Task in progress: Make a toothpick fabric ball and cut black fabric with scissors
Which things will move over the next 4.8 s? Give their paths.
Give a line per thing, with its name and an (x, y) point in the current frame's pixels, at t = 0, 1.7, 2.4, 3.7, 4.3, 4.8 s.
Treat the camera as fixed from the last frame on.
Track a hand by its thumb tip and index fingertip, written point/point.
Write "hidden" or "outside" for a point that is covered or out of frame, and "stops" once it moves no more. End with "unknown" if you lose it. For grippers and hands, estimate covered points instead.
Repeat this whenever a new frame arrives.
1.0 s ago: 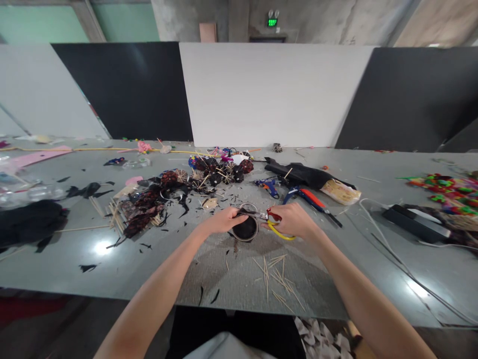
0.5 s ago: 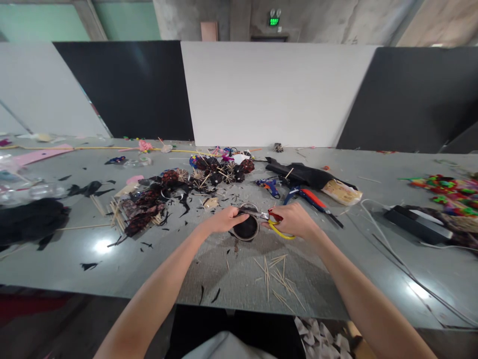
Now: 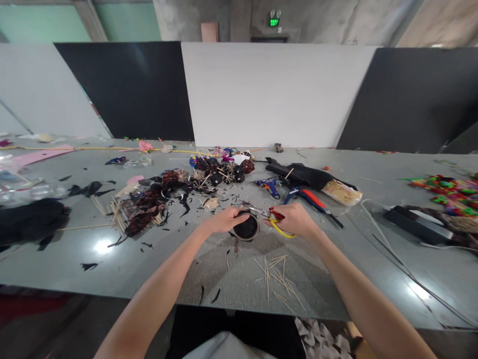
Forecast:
scissors with yellow and red handles: (269, 216) (275, 235) (271, 237) stops
round cup with black fabric: hidden (238, 215) (242, 223) stops
right hand: (267, 218)/(279, 221) (275, 243)/(285, 252) (271, 250)/(285, 246) stops

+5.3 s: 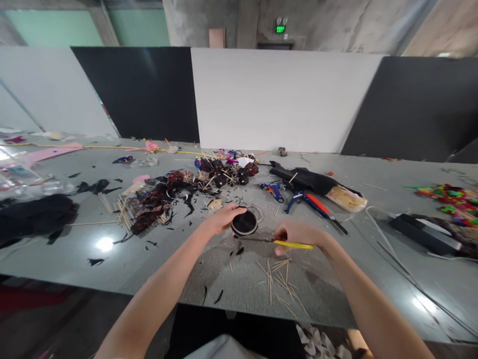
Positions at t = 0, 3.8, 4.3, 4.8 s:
right hand: (274, 254)/(288, 247) (263, 246)/(280, 244) (261, 246)/(279, 244) (262, 251)/(282, 245)

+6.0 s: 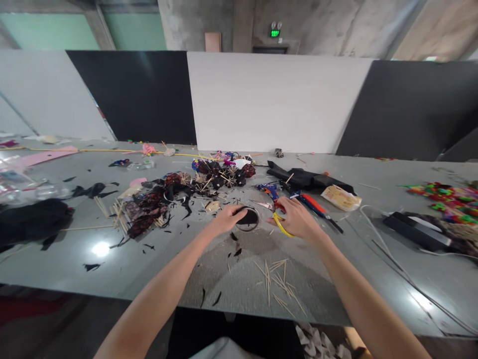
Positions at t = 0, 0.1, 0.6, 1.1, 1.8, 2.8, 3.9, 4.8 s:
scissors with yellow and red handles: (273, 211) (273, 213) (274, 212) (271, 215) (272, 235) (270, 233) (270, 234) (272, 208)
round cup with black fabric: (246, 218) (247, 219) (242, 209) (241, 209) (242, 211) (246, 213) (244, 211) (253, 225)
left hand: (248, 211)/(250, 216) (248, 211)/(251, 217) (236, 199)/(236, 199) (236, 202)/(240, 202) (235, 202)/(246, 202) (239, 205)/(249, 204) (238, 206)/(244, 201) (252, 219)/(258, 213)
right hand: (268, 218)/(275, 209) (269, 217)/(275, 210) (269, 214)/(275, 217) (264, 215)/(272, 220) (267, 244)/(282, 244) (265, 242)/(282, 244) (266, 243)/(285, 240) (262, 218)/(265, 215)

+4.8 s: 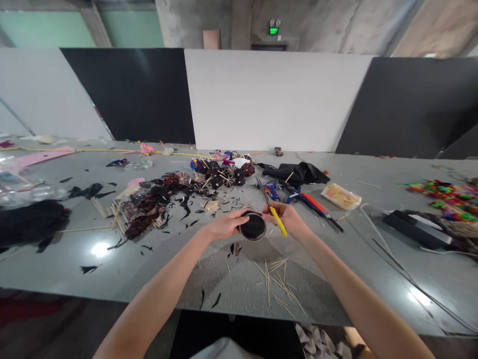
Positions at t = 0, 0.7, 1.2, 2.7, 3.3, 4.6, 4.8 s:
scissors with yellow and red handles: (271, 207) (274, 207) (275, 207) (273, 218) stops
round cup with black fabric: (252, 225) (253, 219) (253, 213) (252, 218) stops
left hand: (251, 219)/(258, 213) (252, 213)/(253, 211) (251, 211)/(251, 212) (249, 218)/(252, 218) (249, 215)/(248, 218) (249, 215)/(244, 220) (249, 216)/(243, 221)
right hand: (262, 218)/(265, 214) (261, 214)/(267, 211) (262, 212)/(269, 209) (272, 221)/(276, 212) (272, 219)/(279, 216) (270, 221)/(277, 219) (269, 221)/(277, 218)

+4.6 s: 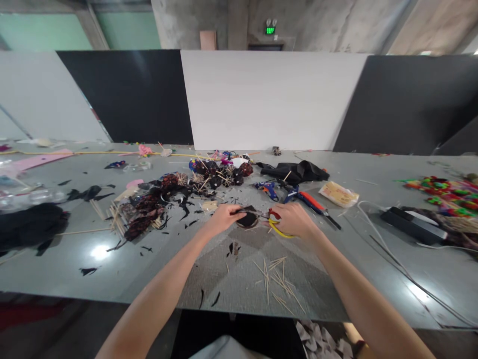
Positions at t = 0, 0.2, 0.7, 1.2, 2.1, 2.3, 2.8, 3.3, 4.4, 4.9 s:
scissors with yellow and red handles: (268, 218) (268, 218) (272, 211) (267, 208) (264, 211) (263, 211) (262, 212) stops
left hand: (247, 214)/(242, 220) (247, 215)/(241, 220) (246, 213)/(247, 214) (247, 211)/(248, 210) (238, 204)/(256, 209) (239, 204)/(254, 208) (240, 207)/(252, 207) (240, 209)/(251, 209) stops
right hand: (267, 220)/(275, 218) (267, 220)/(274, 217) (266, 212)/(276, 216) (257, 215)/(260, 215) (253, 218)/(255, 218) (253, 216)/(259, 222) (254, 215)/(258, 220) (257, 213)/(265, 222) stops

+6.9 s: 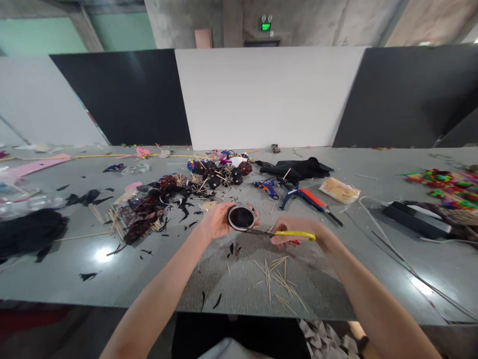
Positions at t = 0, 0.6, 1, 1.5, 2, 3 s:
round cup with black fabric: (241, 217) (242, 218) (242, 219) (241, 218) (242, 218) (237, 207)
left hand: (235, 204)/(250, 207) (237, 207)/(253, 207) (237, 209)/(252, 207) (237, 208)/(252, 206) (237, 208)/(252, 207) (228, 197)/(238, 196)

